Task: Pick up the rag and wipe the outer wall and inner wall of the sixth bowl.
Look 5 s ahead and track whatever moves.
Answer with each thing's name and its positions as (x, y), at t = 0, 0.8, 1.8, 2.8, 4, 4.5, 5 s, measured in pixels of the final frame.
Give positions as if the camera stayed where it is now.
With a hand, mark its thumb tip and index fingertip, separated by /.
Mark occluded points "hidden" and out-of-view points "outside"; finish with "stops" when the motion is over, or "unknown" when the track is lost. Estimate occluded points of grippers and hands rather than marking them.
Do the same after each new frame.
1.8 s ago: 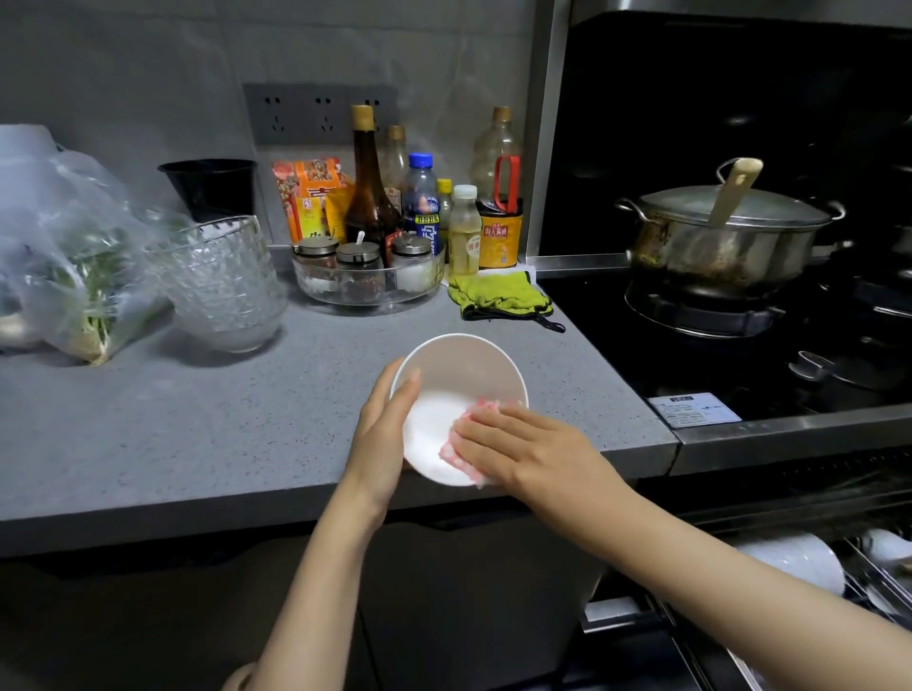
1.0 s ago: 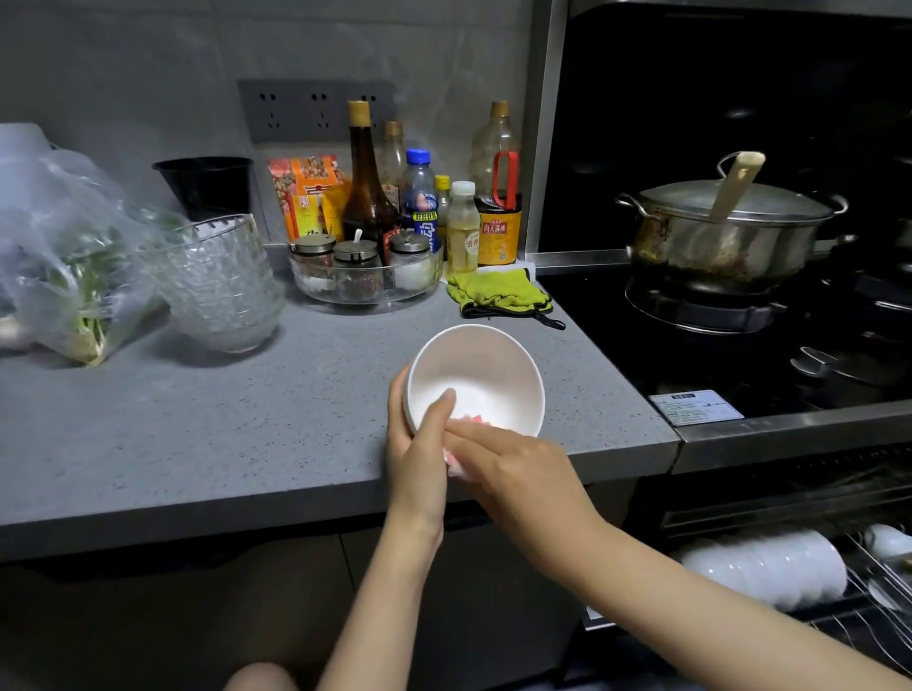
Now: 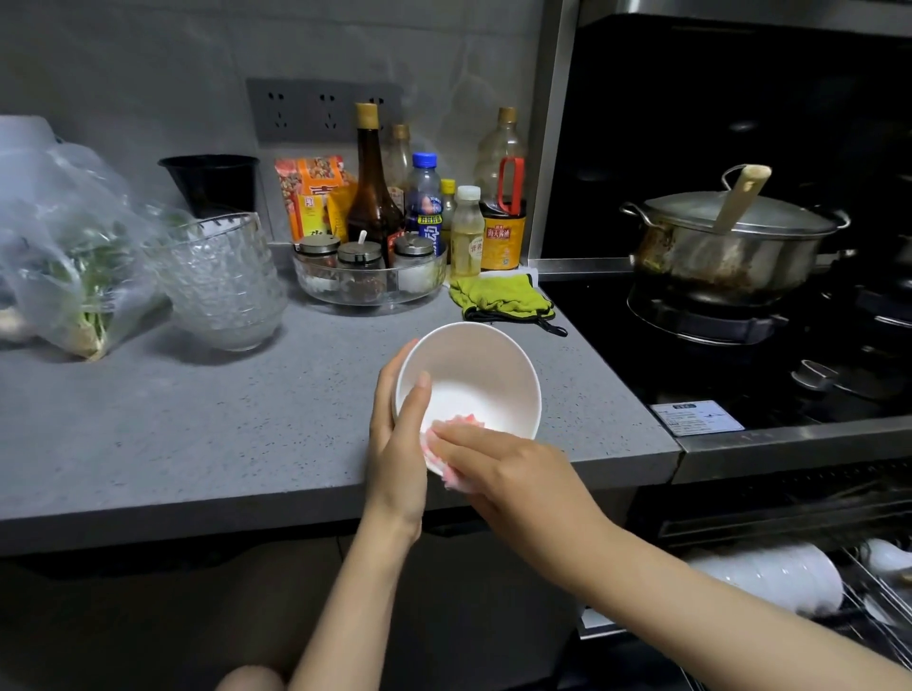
white ceramic bowl: (467, 396) (471, 448) (467, 410) (448, 385) (446, 391) (457, 372) (479, 378)
pink and white striped rag: (452, 449) (490, 434) (459, 440) (525, 429) (472, 349) (490, 330) (510, 324)
left hand: (434, 373)/(435, 349) (439, 392)/(469, 397) (419, 375)/(455, 382) (378, 360)/(421, 356) (391, 338)/(437, 348) (393, 324)/(438, 333) (436, 314)/(481, 329)
right hand: (446, 466)/(422, 450) (520, 546)/(477, 456) (471, 496)/(441, 460) (495, 358)/(467, 373) (467, 386)/(446, 329) (493, 363)/(482, 305) (479, 360)/(455, 315)

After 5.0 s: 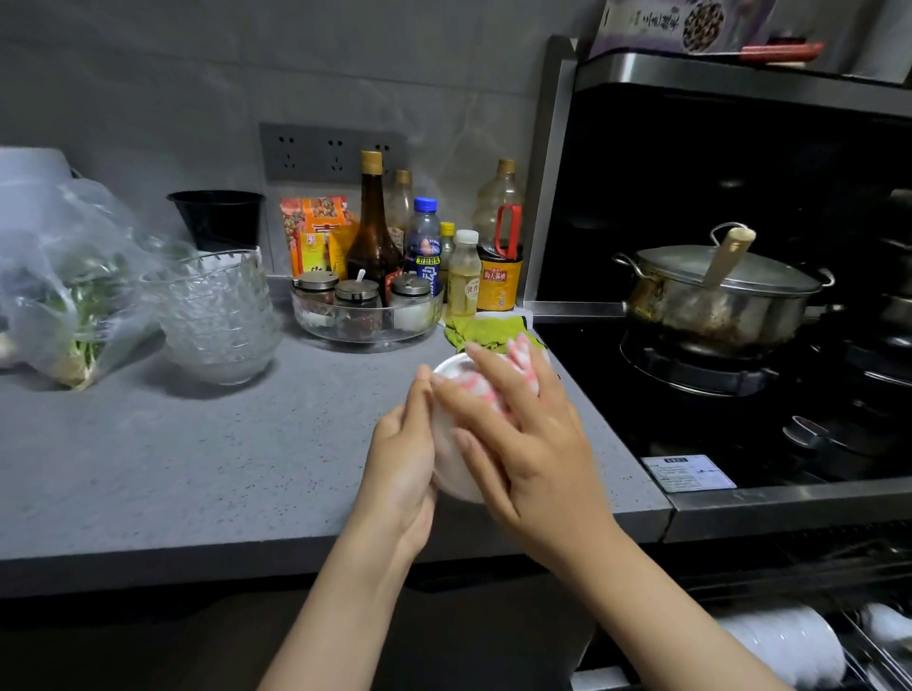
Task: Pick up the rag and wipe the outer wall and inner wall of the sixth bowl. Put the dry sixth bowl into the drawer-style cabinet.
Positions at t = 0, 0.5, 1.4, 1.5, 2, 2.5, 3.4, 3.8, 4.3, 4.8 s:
white ceramic bowl: (467, 429) (455, 414) (520, 435) (587, 458) (900, 624) outside (831, 634) (829, 643) (823, 641) (831, 639)
pink and white striped rag: (499, 379) (505, 384) (578, 467) stops
left hand: (426, 364)/(471, 379) (398, 362)/(434, 371) (520, 379)/(526, 400) (603, 410)/(597, 424) outside (905, 674)/(862, 598) outside/(803, 634) outside/(798, 637) (844, 682)/(817, 618) outside/(820, 619)
right hand: (467, 415)/(444, 367) (501, 379)/(489, 349) (610, 457)/(596, 415) (660, 468)/(647, 417) outside/(886, 597) outside (835, 600)/(830, 611) (825, 608)/(825, 620) (811, 614)/(828, 621) (845, 602)/(845, 610)

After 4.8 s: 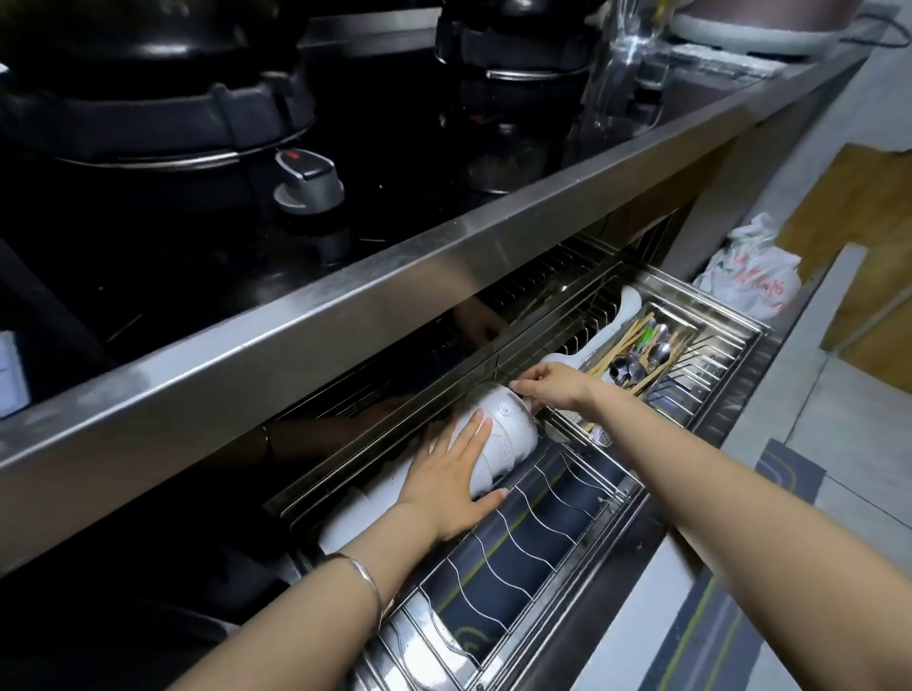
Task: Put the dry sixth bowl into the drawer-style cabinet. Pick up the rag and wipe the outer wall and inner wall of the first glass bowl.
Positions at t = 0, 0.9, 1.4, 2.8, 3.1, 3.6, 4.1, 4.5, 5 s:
white ceramic bowl: (506, 423) (462, 487) stops

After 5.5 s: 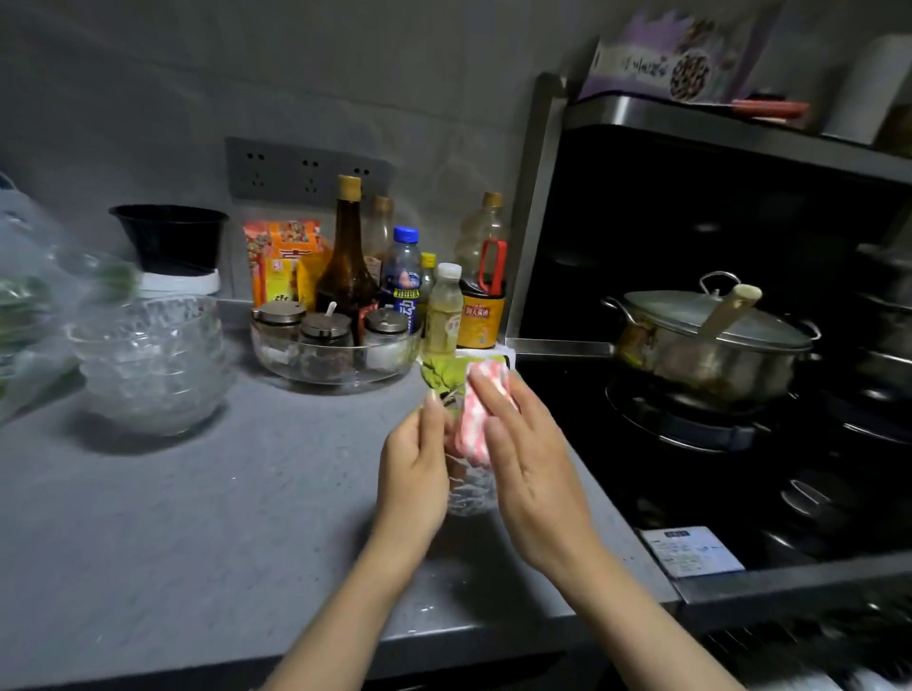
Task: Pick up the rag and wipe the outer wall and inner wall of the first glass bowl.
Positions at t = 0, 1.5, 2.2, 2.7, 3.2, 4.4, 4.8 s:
pink and white striped rag: (480, 410) (502, 566) (418, 572) (447, 549) (512, 563) (462, 562) (519, 590)
patterned clear glass bowl: (469, 459) (437, 640) (407, 634) (426, 636) (438, 627) (445, 655) (439, 651)
left hand: (435, 391)/(469, 433) (364, 515)/(361, 630) (370, 524)/(409, 586) (384, 524)/(391, 629) (349, 510)/(386, 586) (398, 522)/(429, 655) (362, 519)/(372, 625)
right hand: (477, 420)/(461, 372) (460, 501)/(509, 588) (410, 588)/(390, 493) (457, 524)/(413, 496) (483, 488)/(516, 601) (476, 531)/(426, 503) (493, 504)/(533, 631)

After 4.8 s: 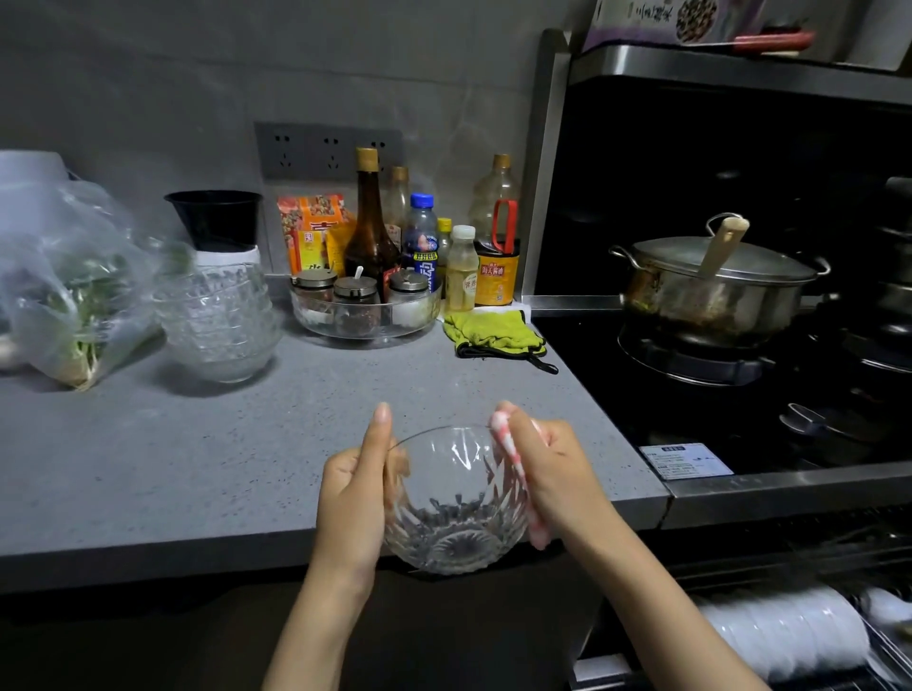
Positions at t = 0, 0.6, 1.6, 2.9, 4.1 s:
pink and white striped rag: (514, 456) (443, 464) (513, 469) (475, 430) (469, 494)
patterned clear glass bowl: (455, 499) (433, 482) (446, 487) (449, 477) (458, 456)
left hand: (392, 405)/(405, 487) (404, 402)/(438, 462) (380, 416)/(426, 434) (394, 401)/(411, 477) (438, 446)/(471, 444)
right hand: (495, 398)/(524, 480) (439, 456)/(431, 389) (494, 393)/(521, 471) (486, 397)/(449, 391) (451, 477)/(431, 426)

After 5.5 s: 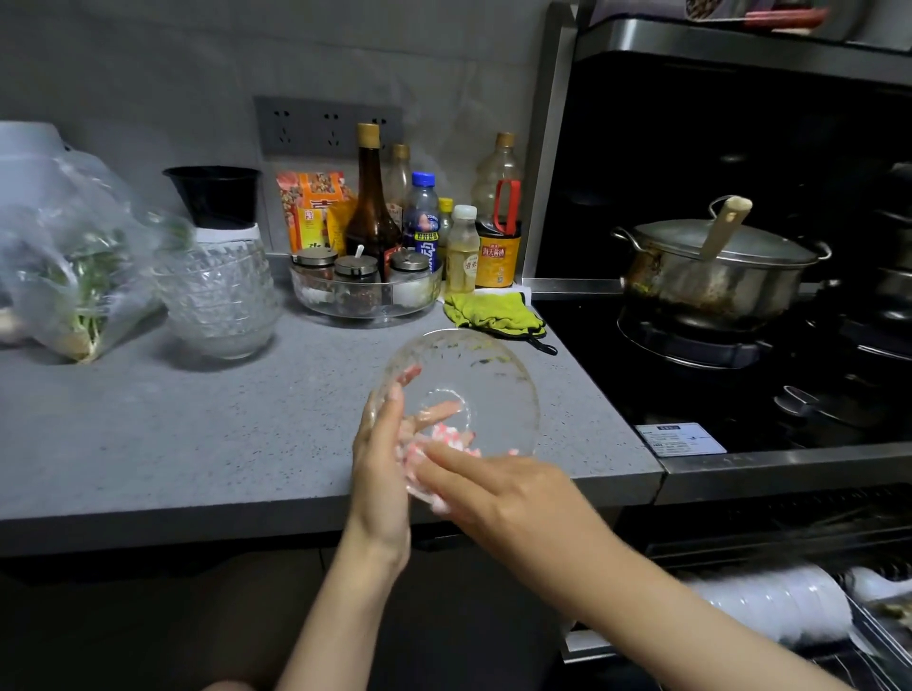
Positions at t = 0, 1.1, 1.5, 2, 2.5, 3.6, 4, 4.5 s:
pink and white striped rag: (439, 459) (476, 446) (476, 442) (483, 447) (487, 444) (460, 495) (444, 473) (489, 426)
patterned clear glass bowl: (457, 415) (472, 416) (464, 413) (462, 421) (465, 418) (502, 472) (483, 449) (451, 407)
left hand: (404, 390)/(430, 362) (431, 375)/(452, 351) (421, 373)/(444, 351) (417, 378)/(440, 353) (434, 379)/(429, 348) (468, 409)/(497, 406) (431, 399)/(465, 381) (390, 362)/(444, 357)
right hand: (449, 501)/(418, 459) (499, 482)/(465, 450) (485, 487)/(459, 447) (479, 496)/(469, 452) (503, 482)/(475, 449) (440, 559)/(447, 462) (447, 515)/(427, 450) (454, 442)/(464, 462)

